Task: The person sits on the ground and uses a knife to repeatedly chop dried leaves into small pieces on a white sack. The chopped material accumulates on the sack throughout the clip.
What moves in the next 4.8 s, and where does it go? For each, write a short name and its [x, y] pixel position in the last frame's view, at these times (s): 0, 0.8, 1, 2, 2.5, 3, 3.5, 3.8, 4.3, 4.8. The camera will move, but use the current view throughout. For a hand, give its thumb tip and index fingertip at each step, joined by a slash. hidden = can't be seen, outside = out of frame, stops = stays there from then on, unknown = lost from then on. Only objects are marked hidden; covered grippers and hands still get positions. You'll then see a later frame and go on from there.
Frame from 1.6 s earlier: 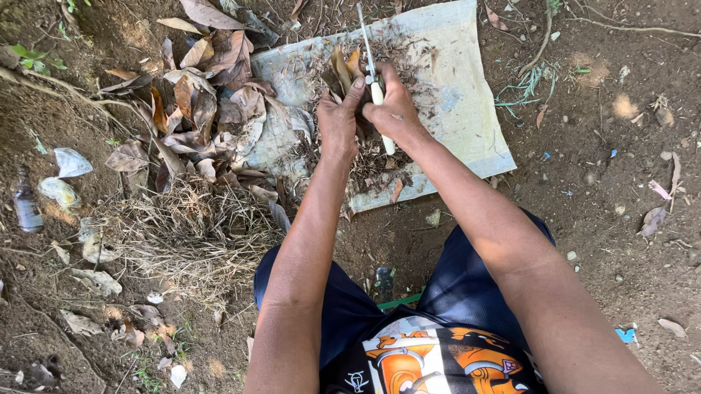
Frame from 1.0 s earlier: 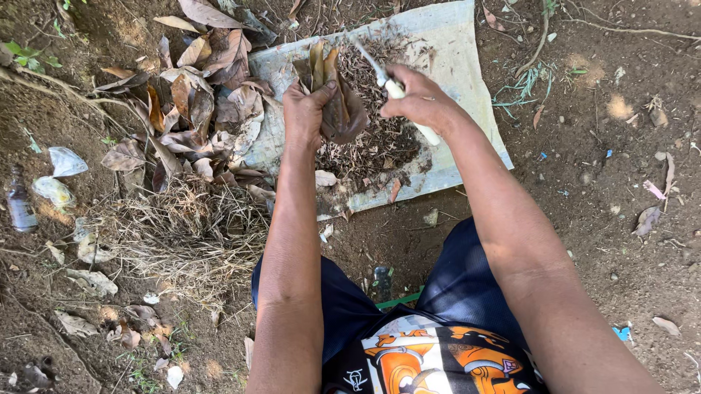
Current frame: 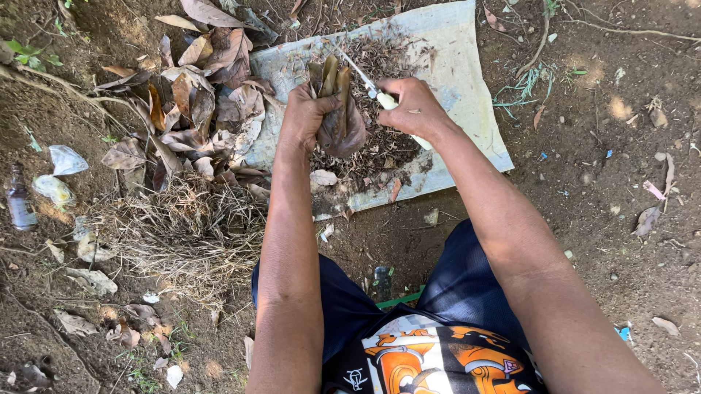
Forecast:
metal shears with white handles: [378, 94] [374, 100] [379, 93] [373, 104] [368, 102] [376, 83] [375, 79] [373, 80] [370, 87] [377, 100]
bunch of folded dried brown leaves: [338, 107] [339, 113] [338, 114] [340, 114] [337, 113] [347, 107] [355, 109] [355, 108] [345, 104] [340, 108]
left hand: [340, 99]/[338, 85] [343, 107]/[341, 92] [341, 108]/[339, 92] [341, 107]/[342, 90] [339, 104]/[336, 90] [350, 93]/[348, 79] [352, 81]/[351, 89] [344, 73]/[357, 79] [346, 86]/[344, 77] [342, 86]/[340, 78]
right hand: [383, 120]/[375, 87] [384, 127]/[375, 95] [382, 122]/[376, 88] [382, 136]/[371, 102] [373, 128]/[366, 91] [356, 107]/[357, 75] [365, 110]/[367, 77] [366, 110]/[368, 73] [362, 117]/[365, 72] [379, 132]/[369, 95]

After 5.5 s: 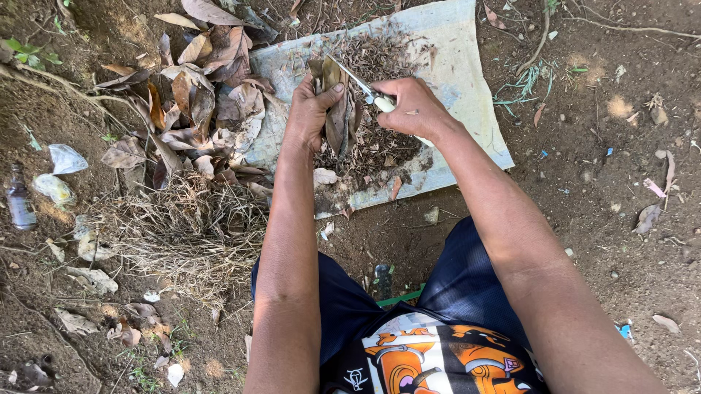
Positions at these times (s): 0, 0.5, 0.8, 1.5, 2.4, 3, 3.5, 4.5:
metal shears with white handles: [377, 98] [383, 99] [380, 100] [385, 97] stops
left hand: [340, 87]/[334, 68] [346, 89]/[343, 73] [344, 90]/[340, 74] [339, 91]/[335, 74] [347, 95]/[345, 78] [352, 102]/[349, 82] [352, 103]/[349, 85] [339, 86]/[337, 70]
right hand: [384, 123]/[374, 89] [390, 128]/[380, 84] [386, 127]/[377, 93] [393, 128]/[379, 87] [391, 127]/[377, 83] [397, 125]/[380, 91] [397, 119]/[379, 76] [397, 128]/[383, 88]

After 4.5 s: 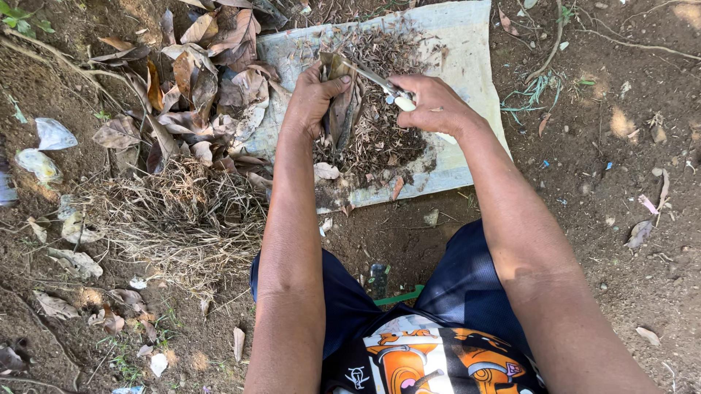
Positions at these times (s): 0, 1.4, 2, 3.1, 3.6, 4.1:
metal shears with white handles: [396, 95] [381, 96] [387, 97] [390, 104] [389, 102] [385, 87]
bunch of folded dried brown leaves: [341, 103] [336, 102] [340, 111] [341, 120] [342, 122] [344, 102]
left hand: [346, 80]/[344, 63] [342, 80]/[338, 60] [351, 89]/[351, 78] [354, 99]/[350, 88] [354, 103]/[351, 90] [344, 75]/[342, 69]
right hand: [401, 127]/[390, 85] [390, 123]/[376, 90] [397, 124]/[382, 83] [400, 127]/[384, 86] [400, 125]/[381, 84] [372, 111]/[383, 63]

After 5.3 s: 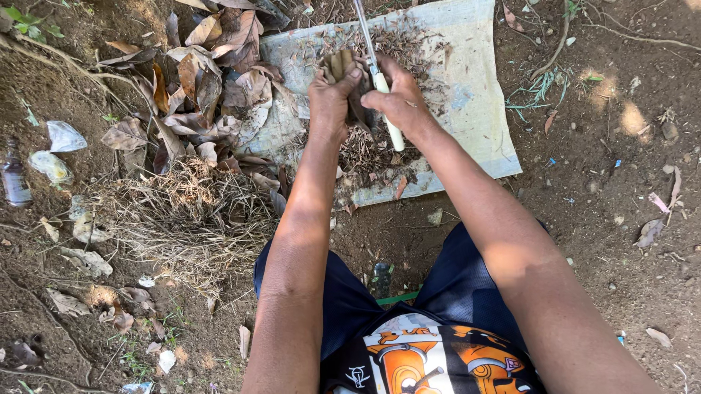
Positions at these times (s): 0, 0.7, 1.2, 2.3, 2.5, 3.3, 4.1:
metal shears with white handles: [377, 74] [389, 92] [390, 90] [394, 90] [396, 92] [402, 94] [394, 99]
bunch of folded dried brown leaves: [350, 88] [347, 90] [349, 90] [350, 96] [353, 99] [351, 105] [349, 109]
left hand: [358, 69]/[352, 55] [354, 69]/[351, 62] [355, 71]/[351, 61] [359, 79]/[356, 70] [366, 85]/[364, 73] [362, 90]/[360, 81] [362, 93]/[358, 82]
right hand: [367, 104]/[368, 59] [389, 114]/[378, 78] [391, 104]/[390, 93] [400, 104]/[388, 73] [401, 107]/[390, 72] [406, 117]/[397, 82] [402, 118]/[392, 91]

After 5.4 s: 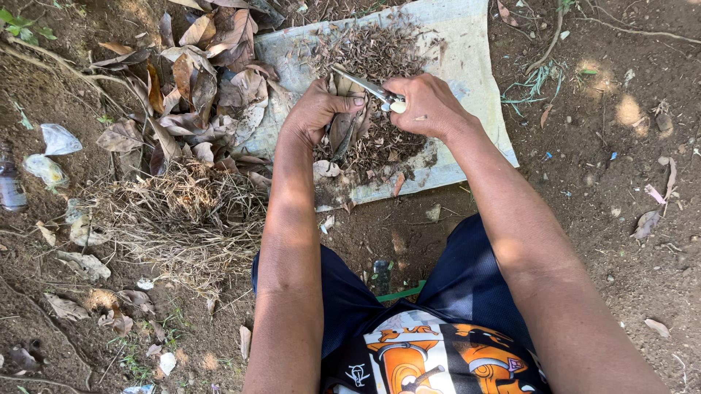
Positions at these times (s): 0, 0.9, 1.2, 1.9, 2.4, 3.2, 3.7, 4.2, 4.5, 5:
metal shears with white handles: [392, 101] [394, 98] [393, 98] [395, 100] [390, 102] [389, 103] [389, 104] [393, 103] [390, 101] [397, 80]
bunch of folded dried brown leaves: [346, 116] [346, 106] [345, 106] [345, 112] [342, 111] [343, 116] [343, 118] [356, 125] [356, 124] [355, 101]
left hand: [360, 101]/[353, 86] [355, 87]/[354, 78] [355, 87]/[353, 79] [360, 95]/[357, 84] [354, 93]/[349, 83] [358, 102]/[353, 91] [359, 103]/[357, 91] [374, 116]/[376, 99] [372, 114]/[371, 101] [359, 78]/[357, 72]
right hand: [405, 119]/[390, 91] [402, 120]/[391, 86] [402, 117]/[392, 84] [403, 121]/[391, 85] [403, 117]/[389, 90] [403, 120]/[386, 92] [404, 118]/[385, 102] [399, 121]/[382, 91] [399, 119]/[384, 92] [382, 102]/[379, 77]

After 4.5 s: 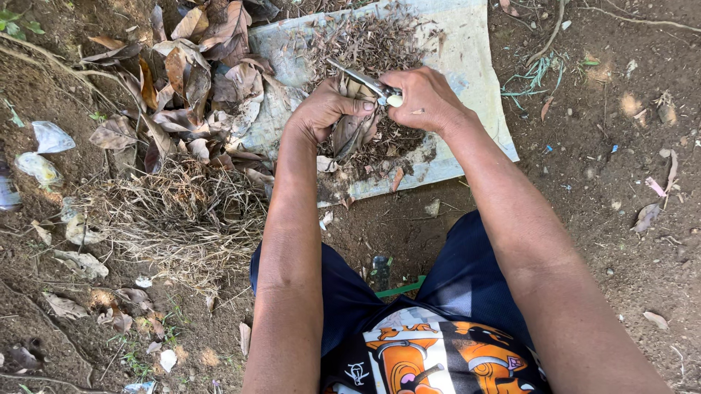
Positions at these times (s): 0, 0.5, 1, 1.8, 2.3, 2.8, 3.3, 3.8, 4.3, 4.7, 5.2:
metal shears with white handles: [388, 94] [395, 73] [397, 65] [389, 67] [388, 78] [373, 82] [375, 86] [391, 68] [399, 84] [392, 88] [388, 88]
bunch of folded dried brown leaves: [354, 118] [353, 95] [360, 87] [359, 86] [357, 75] [359, 86] [345, 73] [354, 85] [340, 84] [341, 90] [337, 90]
left hand: [370, 108]/[368, 95] [356, 72]/[354, 65] [356, 58]/[357, 55] [349, 52]/[351, 51] [348, 48]/[351, 46] [355, 64]/[365, 61] [363, 64]/[357, 60] [346, 58]/[350, 57] [345, 58]/[343, 57] [350, 65]/[347, 60] [343, 63]/[335, 60]
right hand: [398, 112]/[382, 86] [380, 95]/[377, 70] [382, 74]/[372, 60] [373, 78]/[367, 61] [369, 92]/[373, 60] [371, 82]/[373, 66] [372, 96]/[368, 53] [379, 92]/[369, 48] [392, 111]/[386, 75] [393, 113]/[385, 82] [392, 110]/[386, 90]

